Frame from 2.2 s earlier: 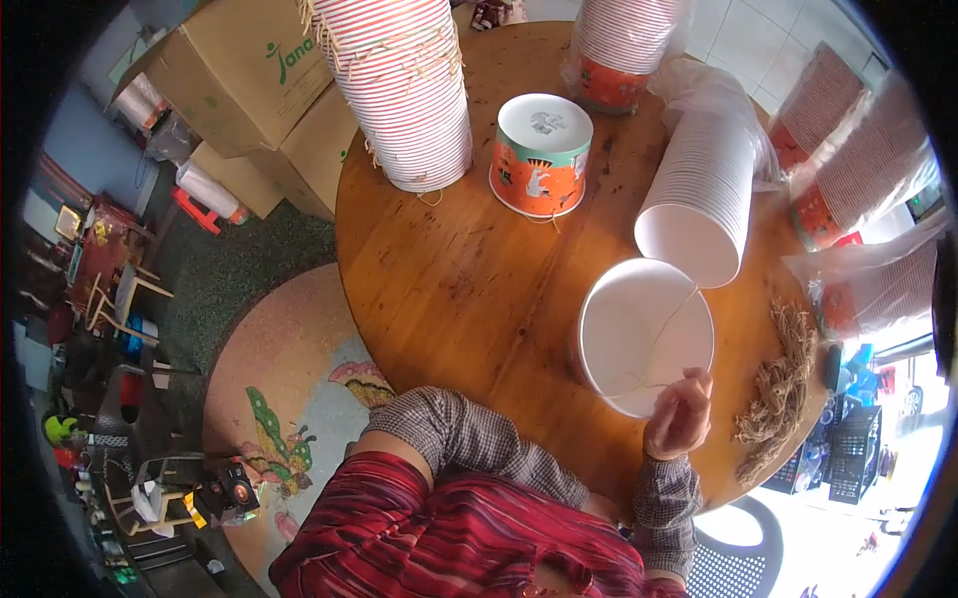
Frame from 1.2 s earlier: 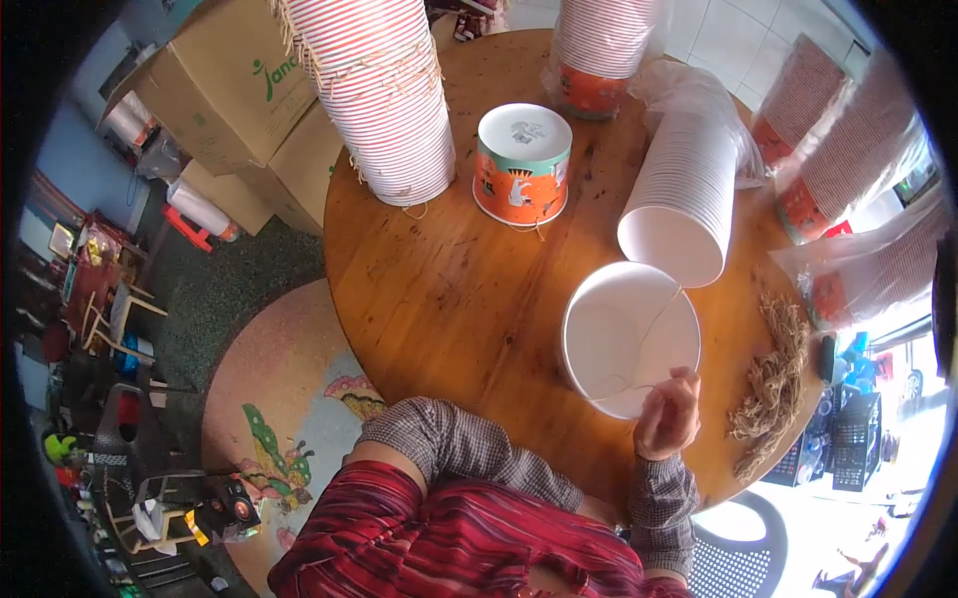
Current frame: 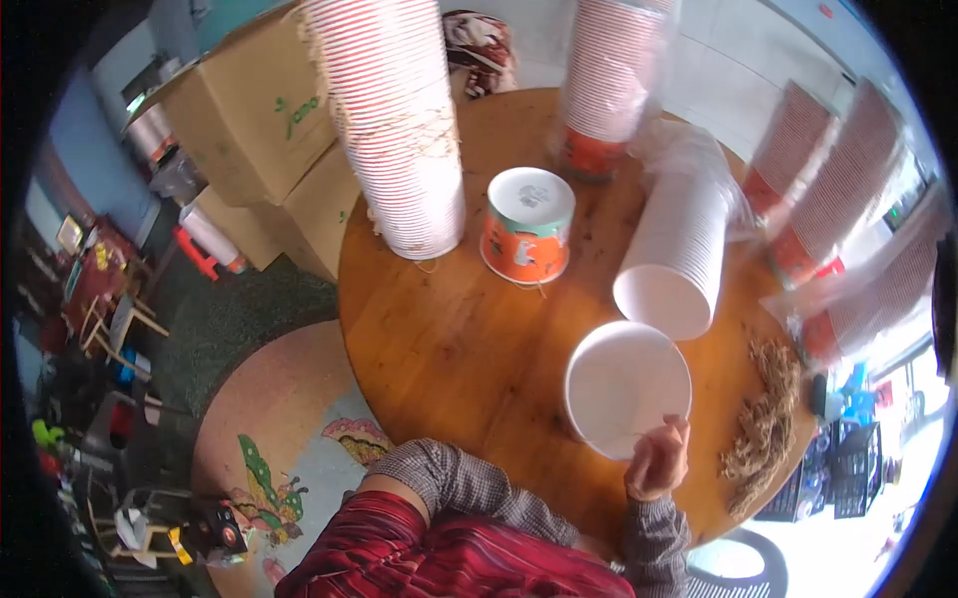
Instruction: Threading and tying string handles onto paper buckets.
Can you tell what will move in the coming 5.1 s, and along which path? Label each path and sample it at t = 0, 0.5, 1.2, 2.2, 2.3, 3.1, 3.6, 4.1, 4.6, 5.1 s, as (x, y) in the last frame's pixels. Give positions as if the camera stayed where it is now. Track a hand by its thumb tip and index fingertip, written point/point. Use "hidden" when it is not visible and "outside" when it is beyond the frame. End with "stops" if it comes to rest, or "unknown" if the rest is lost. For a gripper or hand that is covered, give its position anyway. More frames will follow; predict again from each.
piece of tan twine: (641, 401) (643, 397) (642, 398) (639, 397) (639, 397) (645, 397) (643, 393) (641, 393) (633, 379) (632, 372)
left hand: (596, 576)/(592, 578) (594, 581)/(602, 582) (578, 570)/(578, 573) (590, 589)/(591, 579) (589, 590)/(591, 580) (594, 577)/(600, 576) (592, 576)/(589, 578) (588, 563)/(589, 563) (598, 545)/(602, 543) (582, 586)/(589, 585)
right hand: (652, 435)/(654, 434) (642, 435)/(649, 436) (637, 435)/(646, 437) (636, 435)/(643, 436) (636, 435)/(645, 437) (641, 438)/(648, 439) (640, 438)/(647, 438) (637, 437)/(642, 438) (633, 420)/(640, 421) (630, 409)/(638, 406)

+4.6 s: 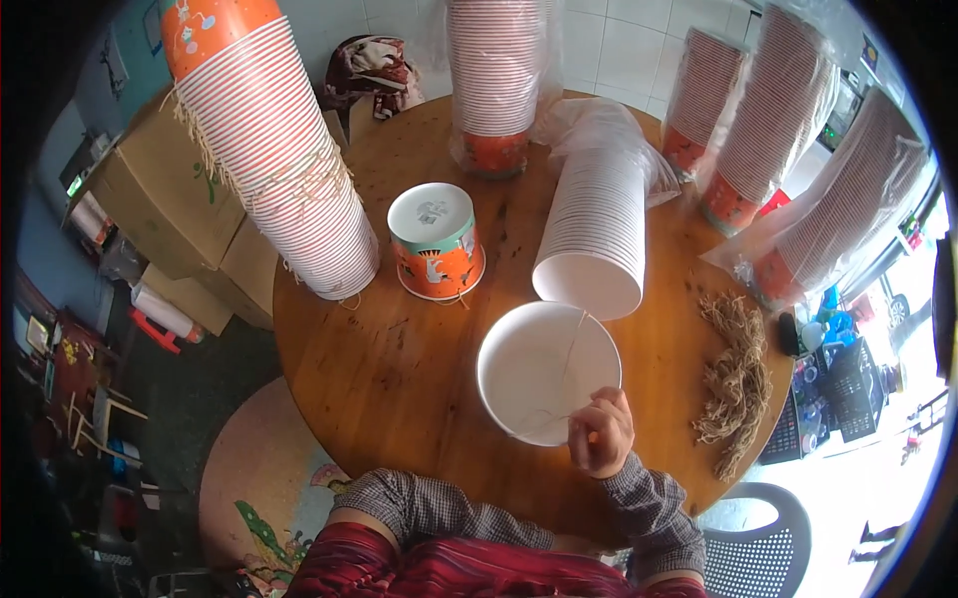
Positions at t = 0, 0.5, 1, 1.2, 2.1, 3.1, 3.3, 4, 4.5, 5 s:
orange paper bucket with white inside: (548, 372) (548, 372) (548, 372) (548, 372) (580, 432) (574, 438) (575, 434) (577, 441) (579, 444) (567, 436)
piece of tan twine: (564, 372) (561, 366) (566, 399) (569, 387) (570, 447) (573, 443) stops
left hand: (589, 536)/(594, 534) (584, 580)/(592, 577) (532, 408)/(545, 389) (531, 414)/(541, 396) (524, 482)/(532, 462) (524, 474)/(521, 475) (522, 466)/(528, 475) (536, 481)/(545, 475) (531, 470)/(544, 473) (523, 463)/(524, 461)
right hand: (576, 412)/(580, 413) (570, 402)/(574, 399) (564, 427)/(572, 428) (562, 420)/(567, 422) (556, 493)/(564, 487) (575, 467)/(581, 465) (585, 458)/(589, 454) (549, 490)/(549, 482) (562, 480)/(562, 463) (547, 478)/(555, 476)

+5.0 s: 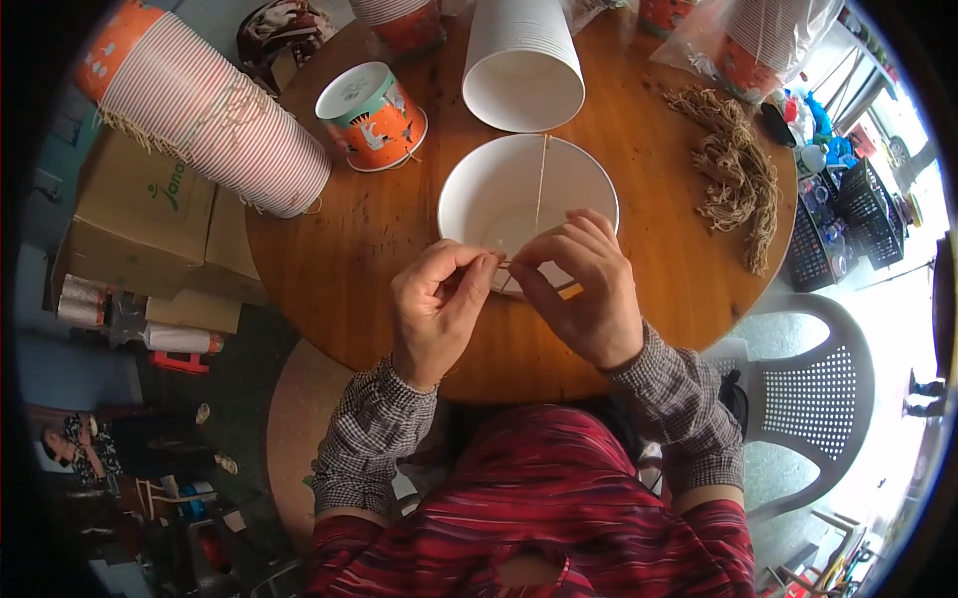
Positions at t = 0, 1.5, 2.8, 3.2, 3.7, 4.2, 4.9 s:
orange paper bucket with white inside: (527, 209) (509, 165) stops
piece of tan twine: (537, 212) (512, 159) (532, 170) (528, 168) stops
left hand: (490, 259)/(492, 258) (495, 219)/(509, 221) (528, 263)/(525, 240) stops
right hand: (526, 272)/(531, 262) (518, 228)/(521, 211) (542, 254)/(544, 248) (543, 250)/(544, 246) (542, 246)/(542, 244) (542, 240)/(546, 242) (538, 256)/(540, 226)

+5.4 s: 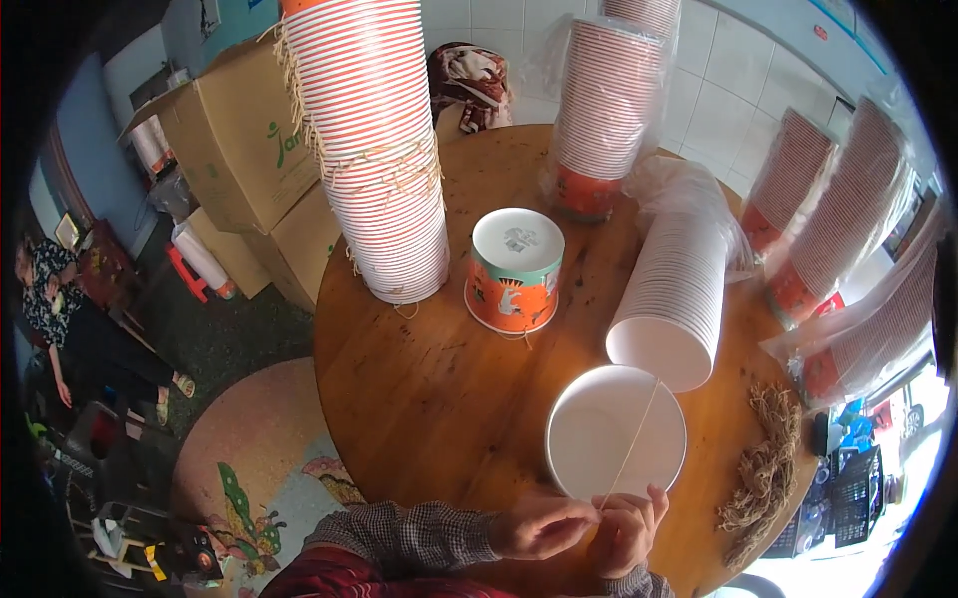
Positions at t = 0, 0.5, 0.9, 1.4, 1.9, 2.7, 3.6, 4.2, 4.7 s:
piece of tan twine: (630, 446) (631, 444) (629, 446) (629, 445) (633, 439) (635, 441) (620, 442) (619, 450) (617, 460)
left hand: (591, 522)/(601, 515) (585, 524)/(596, 516) (589, 523)/(599, 514) (585, 525)/(596, 518) (587, 519)/(598, 512) (594, 519)/(603, 511) (560, 493)/(567, 484) (557, 495)/(561, 484) (564, 496)/(569, 486)
right hand: (608, 506)/(611, 516) (607, 506)/(609, 513) (604, 507)/(607, 510) (604, 509)/(606, 511) (606, 504)/(608, 507) (613, 501)/(612, 509) (595, 503)/(605, 499) (587, 510)/(600, 502) (605, 505)/(611, 507)

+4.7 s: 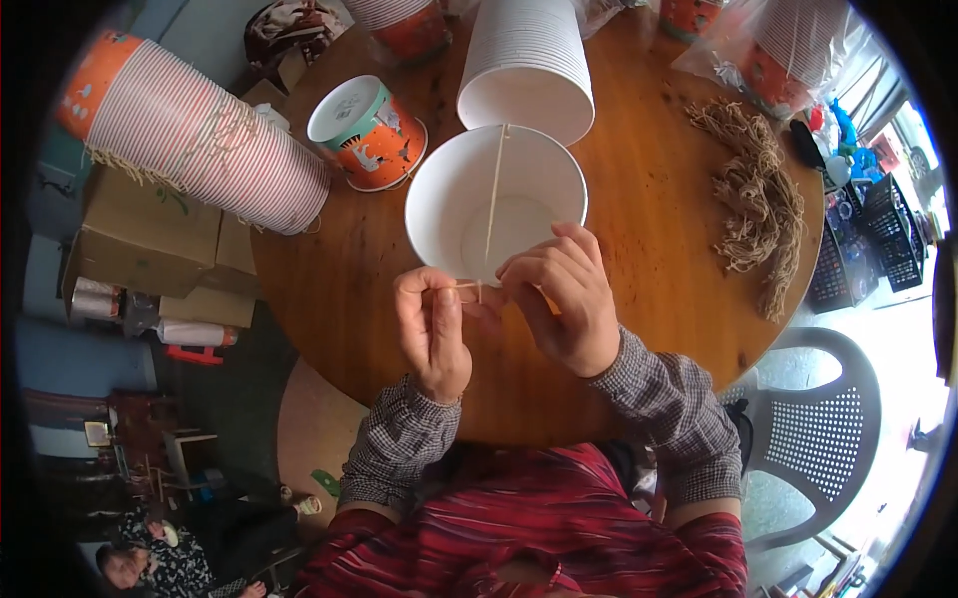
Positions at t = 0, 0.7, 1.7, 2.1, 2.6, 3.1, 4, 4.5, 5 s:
orange paper bucket with white inside: (495, 206) (486, 231) (505, 223) (511, 196) (521, 188) (524, 197) (521, 195) (534, 196) (537, 187)
piece of tan twine: (489, 224) (482, 245) (511, 235) (536, 203) (542, 195) (551, 192) (550, 183) (563, 185) (555, 189)
left hand: (449, 290)/(454, 277) (438, 303)/(445, 293) (501, 315)/(501, 313) (530, 292)/(530, 279) (535, 268)/(522, 238) (564, 310)/(552, 251) (560, 302)/(550, 248) (566, 309)/(553, 255) (553, 309)/(556, 260)
right hand: (520, 282)/(515, 279) (513, 290)/(517, 283) (529, 282)/(537, 279) (565, 252)/(562, 250) (581, 251)/(578, 251) (574, 262)/(571, 251) (582, 270)/(580, 248) (595, 257)/(593, 262) (576, 262)/(571, 262)

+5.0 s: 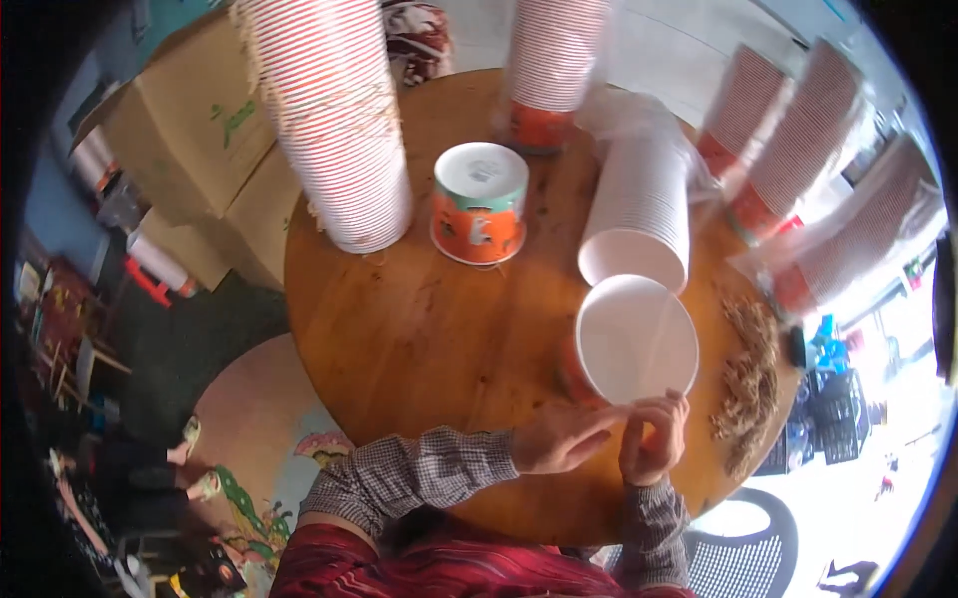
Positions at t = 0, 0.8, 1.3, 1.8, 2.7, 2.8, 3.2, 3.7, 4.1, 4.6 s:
left hand: (602, 438)/(630, 405) (594, 434)/(625, 407) (598, 435)/(627, 407) (601, 434)/(628, 405) (596, 435)/(624, 405) (597, 437)/(624, 411) (599, 433)/(620, 419) (604, 438)/(623, 424) (607, 443)/(626, 428) (607, 443)/(623, 418)

